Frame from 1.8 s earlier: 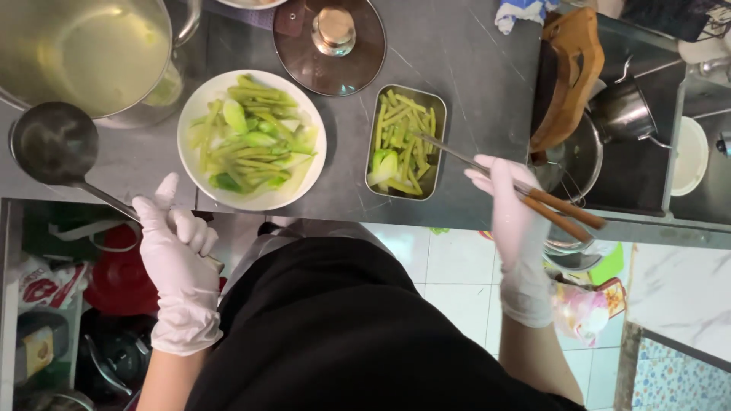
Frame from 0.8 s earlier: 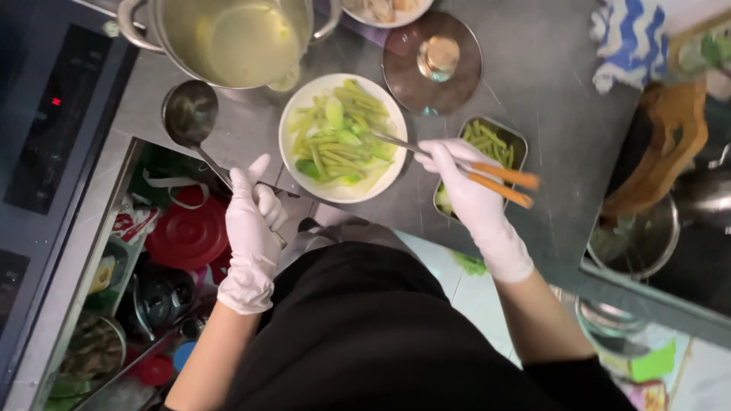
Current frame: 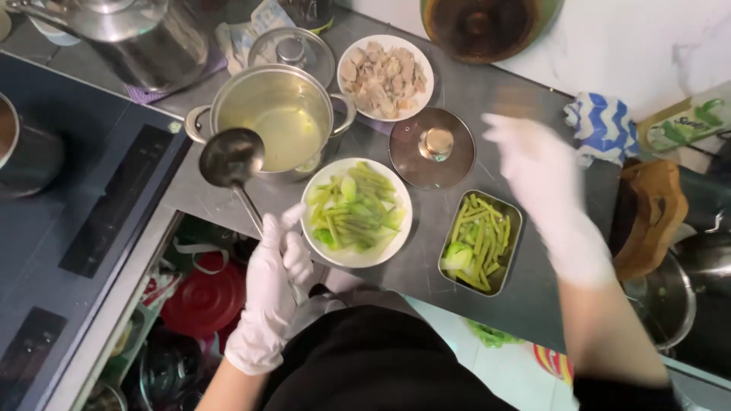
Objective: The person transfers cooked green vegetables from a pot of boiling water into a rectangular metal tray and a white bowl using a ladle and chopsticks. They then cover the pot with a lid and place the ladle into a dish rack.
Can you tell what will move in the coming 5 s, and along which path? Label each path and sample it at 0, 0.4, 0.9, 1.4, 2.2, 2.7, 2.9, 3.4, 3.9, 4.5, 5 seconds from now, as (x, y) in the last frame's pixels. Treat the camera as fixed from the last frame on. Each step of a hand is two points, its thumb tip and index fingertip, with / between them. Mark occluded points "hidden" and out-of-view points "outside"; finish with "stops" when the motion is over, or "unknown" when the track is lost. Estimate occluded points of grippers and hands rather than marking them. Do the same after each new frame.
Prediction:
steel ladle: (239, 183) (168, 229) (176, 215) (135, 213) (208, 122) (315, 135) (319, 145) (346, 152) (347, 140) (347, 139) (254, 145)
pair of metal chopsticks with wooden handles: (520, 123) (479, 149) (499, 106) (317, 90) (546, 19) (451, 146) (430, 161) (414, 163) stops
brown glass lid with gold knob: (432, 148) (430, 147) (463, 129) (272, 114) stops
left hand: (267, 216)/(306, 204) (207, 243)/(243, 224) (216, 230)/(250, 209) (176, 230)/(217, 208) (228, 165)/(276, 167) (324, 169)/(363, 188) (333, 182)/(369, 190) (357, 183)/(388, 191) (358, 168)/(391, 194) (358, 167)/(394, 184) (283, 180)/(326, 182)
right hand: (510, 142)/(485, 134) (424, 149)/(442, 134) (449, 127)/(472, 110) (263, 127)/(275, 85) outside/(487, 19) (448, 154)/(445, 147) (432, 167)/(434, 172) (422, 166)/(404, 164) (422, 163)/(400, 161) (414, 151)/(402, 145) (344, 61)/(333, 65)

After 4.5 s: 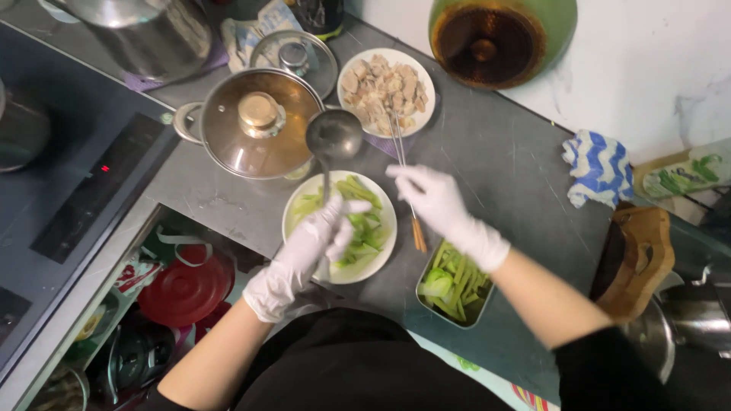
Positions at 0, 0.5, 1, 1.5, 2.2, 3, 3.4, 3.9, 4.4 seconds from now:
steel ladle: (328, 160) (226, 159) (150, 163) (168, 155) (174, 170) (352, 100) (389, 99) (335, 63) outside
brown glass lid with gold knob: (262, 122) (262, 122) (262, 122) (262, 122) (262, 122) (262, 122) (262, 122) (227, 130) outside
two-handled steel pot: (264, 127) (264, 127) (264, 127) (264, 127) (264, 127) (264, 127) (276, 129) (240, 132) outside
left hand: (335, 190)/(372, 210) (251, 198)/(299, 203) (176, 199)/(226, 195) (191, 188)/(237, 188) (200, 207)/(256, 206) (224, 193)/(246, 192) (185, 106)/(189, 121) (143, 135)/(151, 144) outside
right hand: (397, 178)/(386, 170) (334, 81)/(325, 82) (222, 48)/(209, 45) (250, 66)/(232, 64) (237, 125)/(220, 128) (332, 138)/(341, 140) (359, 131)/(369, 114) (313, 110)/(312, 98) outside

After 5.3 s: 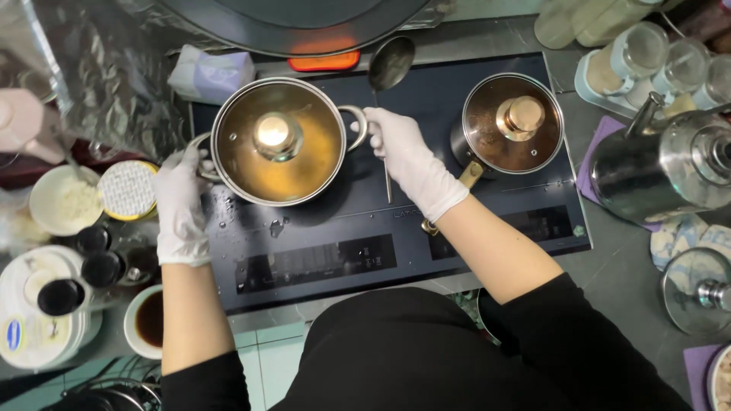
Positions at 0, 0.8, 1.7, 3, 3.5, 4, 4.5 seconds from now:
steel ladle: (382, 86) (652, 221) outside outside outside outside (691, 393)
brown glass lid with gold knob: (278, 142) (371, 158) hidden hidden hidden hidden hidden
two-handled steel pot: (278, 146) (372, 161) hidden hidden hidden hidden hidden
white bowl of green vegetables: outside outside outside (634, 350) stops
left hand: (198, 146)/(206, 150) (513, 239)/(524, 234) (571, 403)/(560, 388) outside outside outside/(592, 405) (597, 381)/(588, 371)
right hand: (364, 112)/(361, 110) (615, 251)/(603, 230) outside outside outside outside outside/(660, 395)

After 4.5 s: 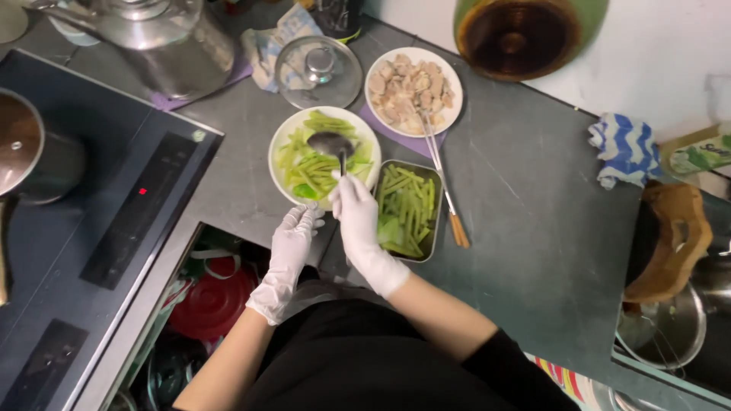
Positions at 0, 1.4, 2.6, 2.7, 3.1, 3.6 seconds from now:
left hand: (316, 209)/(317, 207) outside unknown
right hand: (343, 180)/(335, 173) outside unknown

